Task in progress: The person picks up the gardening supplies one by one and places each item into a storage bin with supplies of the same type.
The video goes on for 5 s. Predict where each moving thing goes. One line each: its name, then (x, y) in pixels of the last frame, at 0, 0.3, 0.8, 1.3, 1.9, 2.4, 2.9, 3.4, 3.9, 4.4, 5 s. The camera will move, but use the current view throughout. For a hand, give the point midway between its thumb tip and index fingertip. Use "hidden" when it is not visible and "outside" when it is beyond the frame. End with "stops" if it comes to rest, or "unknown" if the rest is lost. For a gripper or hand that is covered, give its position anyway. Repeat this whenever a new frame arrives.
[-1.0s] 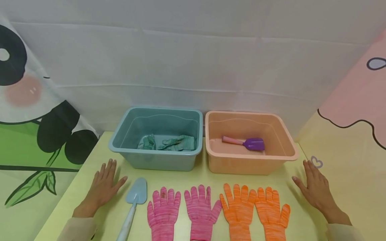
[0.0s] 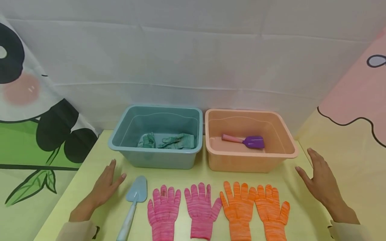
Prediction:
light blue garden trowel: (134, 203) (134, 203) (134, 203) (134, 203) (134, 203) (134, 203) (135, 203) (136, 203) (137, 199) (143, 194) (157, 190)
right hand: (296, 157) (293, 156) (286, 159) (281, 159) (277, 158) (277, 158) (277, 158) (277, 158) (277, 158) stops

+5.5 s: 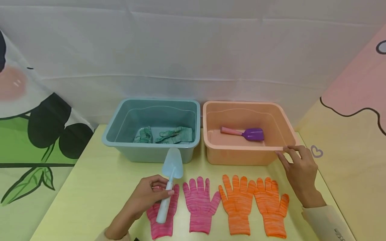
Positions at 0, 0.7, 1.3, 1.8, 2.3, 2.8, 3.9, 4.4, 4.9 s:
light blue garden trowel: (170, 181) (188, 171) (203, 153) (211, 140) (219, 127) (223, 117) (230, 112) (232, 112) (232, 128)
left hand: (168, 188) (185, 178) (198, 162) (206, 147) (215, 133) (221, 122) (228, 118) stops

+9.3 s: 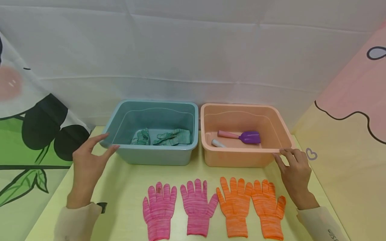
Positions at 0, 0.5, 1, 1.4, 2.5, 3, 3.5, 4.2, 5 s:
left hand: (109, 140) (110, 146) (115, 147) stops
right hand: (271, 152) (271, 151) (271, 151) (271, 152) (271, 151) (271, 153) (273, 155) (279, 171) (280, 192)

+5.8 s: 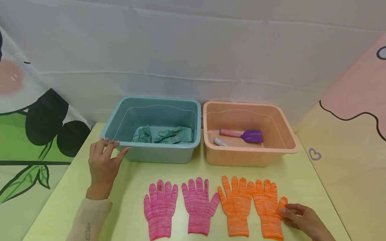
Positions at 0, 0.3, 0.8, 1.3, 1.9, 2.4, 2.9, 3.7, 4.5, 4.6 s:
orange knit glove: (270, 208) (270, 208) (266, 206) (261, 203) (260, 203) (259, 202) (259, 202) (265, 196) (250, 187) (248, 184)
right hand: (277, 207) (279, 213) (275, 211) (269, 209) (269, 204) (264, 201) (264, 201) (267, 192) (253, 182) (249, 179)

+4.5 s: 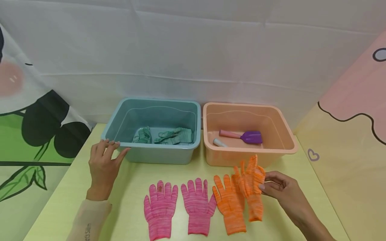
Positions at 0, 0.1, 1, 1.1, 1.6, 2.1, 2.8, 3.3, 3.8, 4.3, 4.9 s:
orange knit glove: (252, 186) (249, 184) (226, 177) (224, 176) (215, 169) (206, 156) (188, 130) (181, 119) (178, 115) (175, 114) (178, 137)
right hand: (253, 181) (249, 179) (227, 168) (225, 167) (217, 157) (207, 144) (189, 119) (179, 107) (176, 104) (172, 104) (171, 102)

